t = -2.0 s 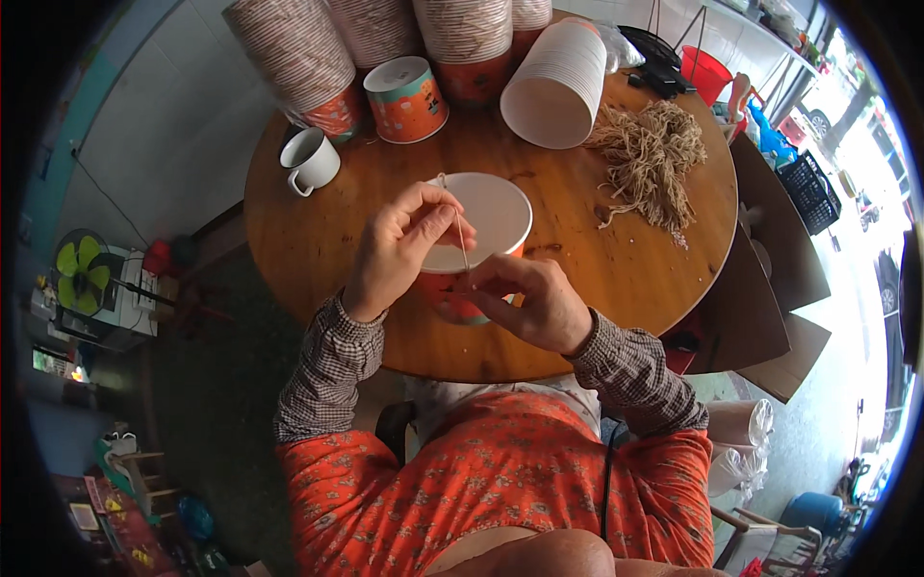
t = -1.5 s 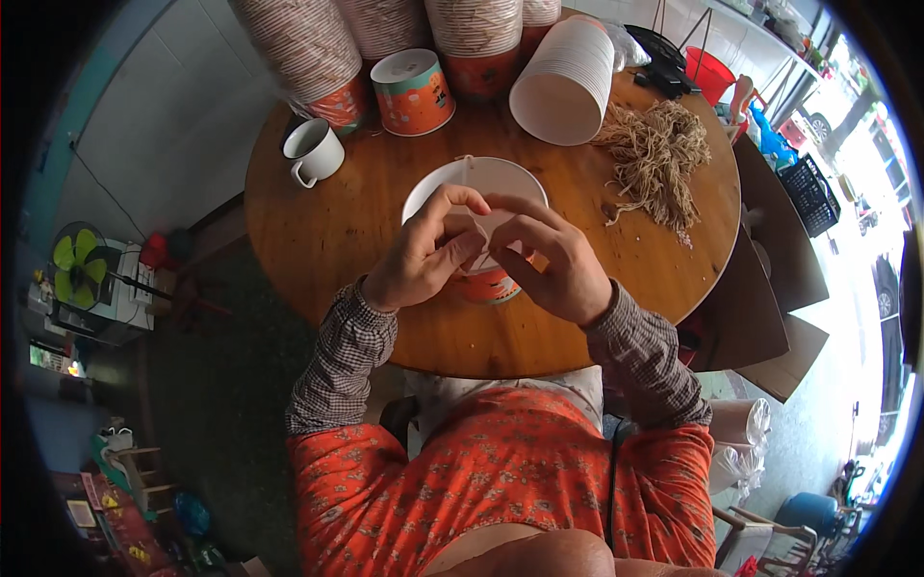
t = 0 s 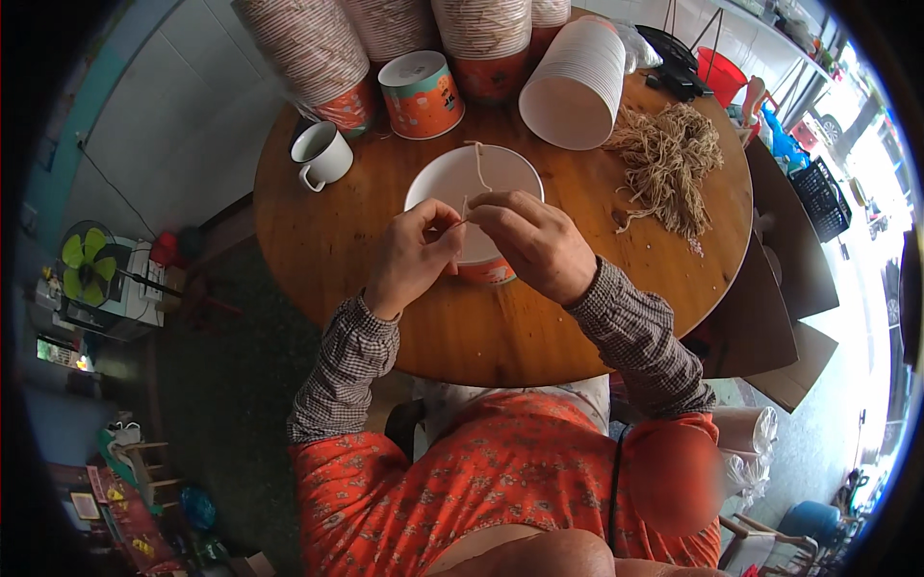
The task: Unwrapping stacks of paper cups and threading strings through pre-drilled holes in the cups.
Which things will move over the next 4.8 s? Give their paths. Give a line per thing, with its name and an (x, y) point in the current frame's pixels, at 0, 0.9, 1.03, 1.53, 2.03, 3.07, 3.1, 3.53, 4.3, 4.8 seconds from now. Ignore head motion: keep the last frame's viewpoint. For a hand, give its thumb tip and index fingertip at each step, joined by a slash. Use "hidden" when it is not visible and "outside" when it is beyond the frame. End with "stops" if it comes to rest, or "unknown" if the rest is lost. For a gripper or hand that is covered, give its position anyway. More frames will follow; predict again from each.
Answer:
tan twine string: (476, 199) (480, 220) (478, 222) (482, 208) (489, 202) (484, 209) stops
left hand: (463, 230)/(460, 231) (478, 242)/(477, 247) (474, 239)/(474, 244) (471, 231)/(480, 232) (470, 235)/(472, 238) (473, 242)/(476, 243) (474, 242)/(475, 242) (478, 240)/(475, 231) (447, 253)/(450, 247) (445, 254)/(445, 255)
right hand: (492, 237)/(474, 218) (487, 214)/(476, 197) (497, 227)/(485, 210) (492, 217)/(486, 209) (499, 212)/(501, 199) (496, 229)/(487, 222) (495, 229)/(486, 222) (491, 235)/(484, 227) (478, 239)/(471, 235) (471, 255)/(469, 247)

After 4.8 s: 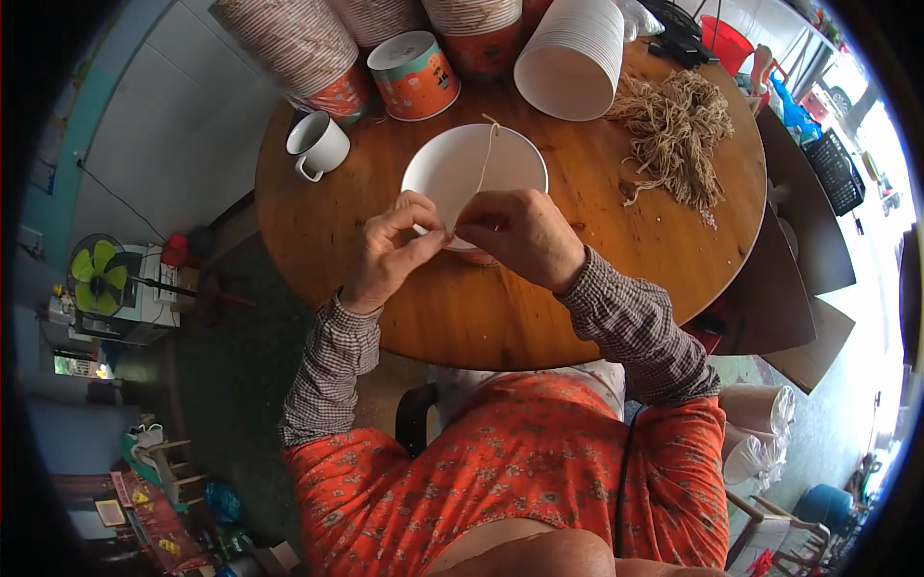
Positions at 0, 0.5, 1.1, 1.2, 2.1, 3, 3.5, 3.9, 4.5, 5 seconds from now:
orange paper cup with white inside: (475, 192) (480, 198) (483, 198) (482, 198) (485, 197) (491, 202) (492, 206) (496, 210) (513, 225) (497, 193)
tan twine string: (479, 188) (473, 201) (483, 196) (482, 196) (484, 195) (481, 214) (481, 204) (479, 223) (513, 202) (547, 184)
left hand: (439, 237)/(439, 238) (455, 229)/(455, 224) (466, 234)/(464, 224) (463, 229)/(461, 220) (458, 222)/(453, 213) (470, 233)/(451, 202) (468, 240)/(460, 215) (479, 243)/(483, 230) (471, 265)/(466, 258) (472, 260)/(474, 253)
right hand: (467, 236)/(465, 227) (480, 240)/(475, 231) (484, 229)/(486, 223) (485, 231)/(487, 225) (488, 235)/(484, 220) (485, 216)/(489, 208) (492, 188)/(492, 181) (484, 211)/(478, 195) (550, 190)/(529, 164) (578, 168)/(576, 155)

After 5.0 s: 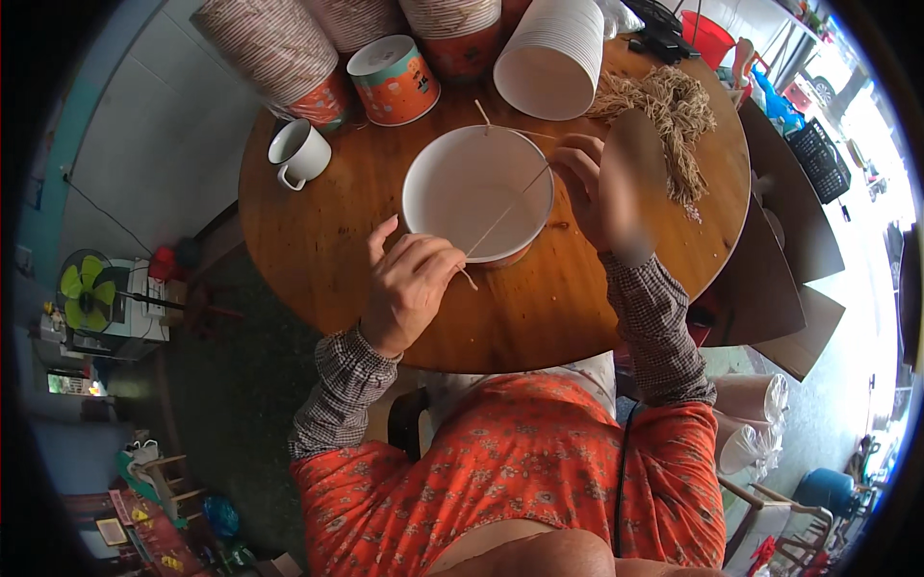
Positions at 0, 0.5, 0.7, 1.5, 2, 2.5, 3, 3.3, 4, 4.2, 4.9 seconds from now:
orange paper cup with white inside: (478, 196) (459, 189) (458, 195) (455, 196) (455, 185) (446, 161) (395, 54) (377, 73) (384, 89) stops
tan twine string: (528, 185) (439, 155) (460, 125) (515, 205) (445, 266) (439, 221) hidden hidden hidden hidden hidden
left hand: (456, 264)/(457, 257) (459, 251)/(462, 243) (444, 257)/(449, 251) (424, 251)/(429, 243) (435, 245)/(443, 234) (425, 204)/(430, 190) (347, 94)/(344, 92) (355, 116)/(353, 115) (380, 99)/(344, 80) (411, 126)/(390, 105) (453, 148)/(451, 135)
right hand: (559, 168)/(556, 155) (553, 197)/(547, 182) (497, 183)/(478, 172) (543, 222)/(535, 193) (521, 263)/(515, 243) (558, 193)/(554, 183) (558, 203)/(553, 193) (562, 202)/(556, 192) (564, 191)/(561, 183) (587, 119)/(595, 108) (582, 75)/(588, 72)

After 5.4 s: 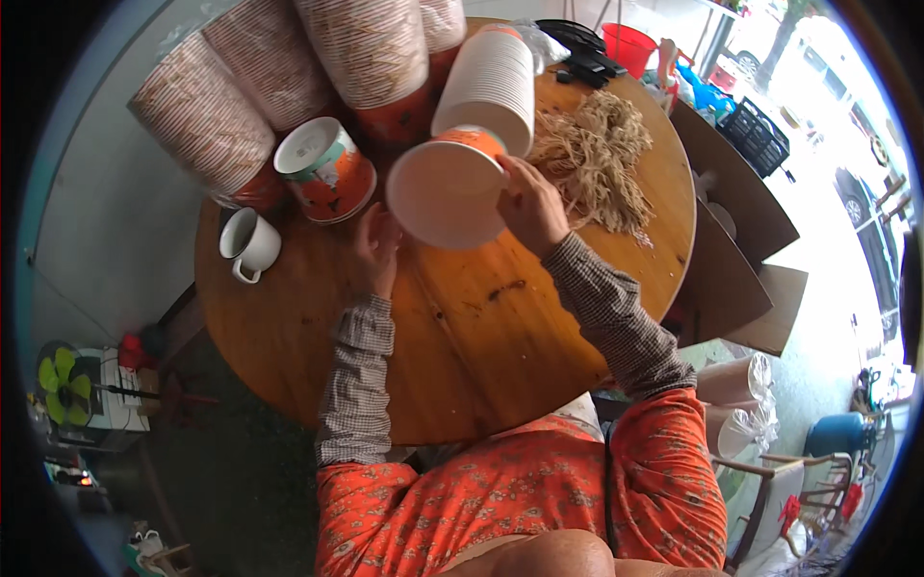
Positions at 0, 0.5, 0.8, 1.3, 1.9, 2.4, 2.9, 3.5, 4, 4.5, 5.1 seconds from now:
orange paper cup with white inside: (449, 188) (470, 235) (474, 235) (414, 246) (414, 249) (414, 249) (414, 249) (414, 249) (426, 271) (420, 287) (429, 293)
tan twine string: hidden hidden hidden (561, 236) (527, 271) (520, 294) (521, 300) (553, 263) (559, 261) (539, 272) (547, 273)
left hand: (390, 221)/(381, 206) (387, 279)/(394, 257) (444, 293)/(448, 269) (424, 302)/(426, 281) (458, 355)/(454, 363) (447, 374)/(443, 376) (453, 374)/(449, 372) (498, 303)/(498, 286) (445, 294)/(438, 260) (439, 324)/(432, 283) (461, 332)/(461, 289)
right hand: (506, 186)/(503, 153) (572, 213)/(570, 206) (569, 239)/(566, 233) (552, 204)/(555, 199) (475, 363)/(470, 351) (470, 382)/(471, 370) (479, 377)/(480, 368) (523, 299)/(522, 303) (498, 263)/(495, 260) (479, 298)/(480, 294) (490, 305)/(492, 301)

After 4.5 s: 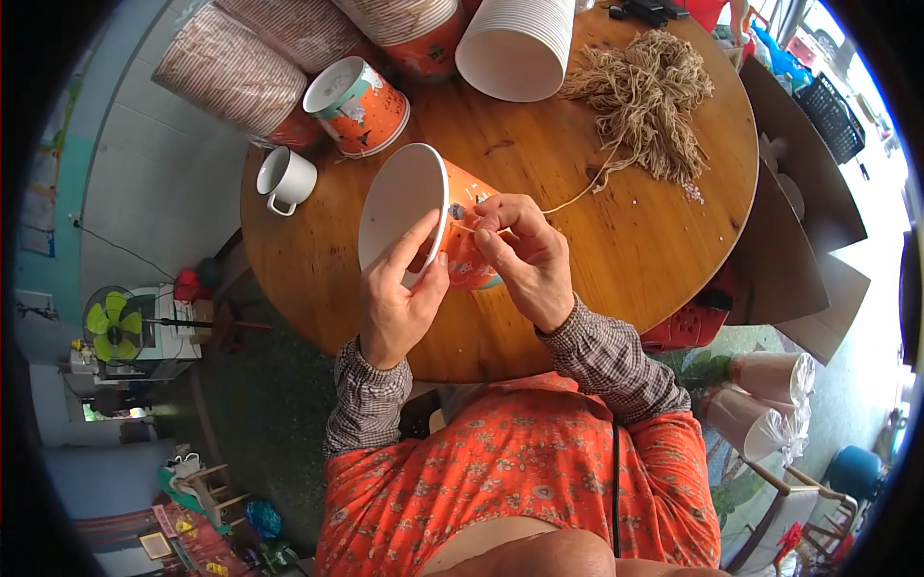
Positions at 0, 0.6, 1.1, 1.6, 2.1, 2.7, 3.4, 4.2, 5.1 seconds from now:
tan twine string: (552, 211) (565, 213) (565, 215) (566, 216) (564, 220) (552, 231) (559, 238) (572, 232) (567, 231)
left hand: (439, 259)/(432, 215) (458, 268)/(458, 222) (475, 277)/(473, 236) (486, 272)/(484, 239) (473, 270)/(477, 244) (486, 283)/(476, 279) (483, 289)/(475, 285) (483, 267)/(479, 236) (487, 264)/(481, 249)
right hand: (480, 234)/(483, 229) (497, 243)/(500, 238) (495, 240)/(502, 234) (500, 238)/(507, 233) (495, 241)/(499, 232) (499, 279)/(506, 272) (496, 299)/(505, 288) (510, 254)/(509, 254) (495, 257)/(500, 253)

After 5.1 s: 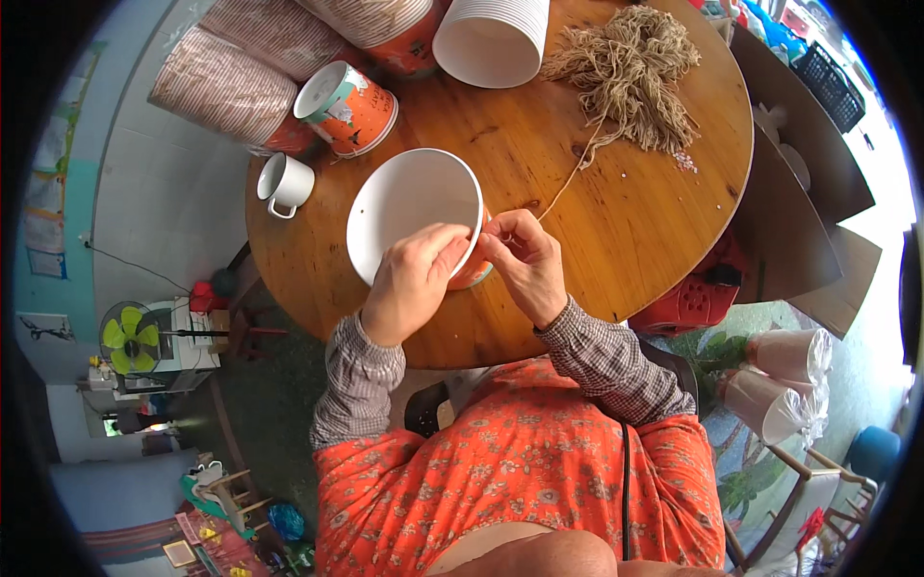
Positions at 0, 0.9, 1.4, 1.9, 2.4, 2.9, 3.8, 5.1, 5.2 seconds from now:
orange paper cup with white inside: (417, 219) (399, 238) (409, 232) (422, 218) (429, 210) (432, 219) stops
tan twine string: (550, 208) (474, 218) (484, 223) (529, 240) (506, 224) (521, 251) (509, 243) (496, 234) (498, 235)
left hand: (469, 245)/(463, 231) (459, 218)/(459, 212) (472, 227)/(477, 222) (501, 221)/(507, 225) (482, 208)/(493, 215) (495, 236)/(497, 232) (485, 228)/(498, 236) (471, 220)/(490, 225) (473, 218)/(493, 220)
right hand: (481, 240)/(486, 236) (478, 229)/(480, 208) (491, 234)/(488, 217) (513, 200)/(510, 184) (527, 241)/(522, 225) (528, 203)/(528, 191) (503, 211)/(497, 203) (505, 235)/(503, 216) (505, 234)/(506, 213)

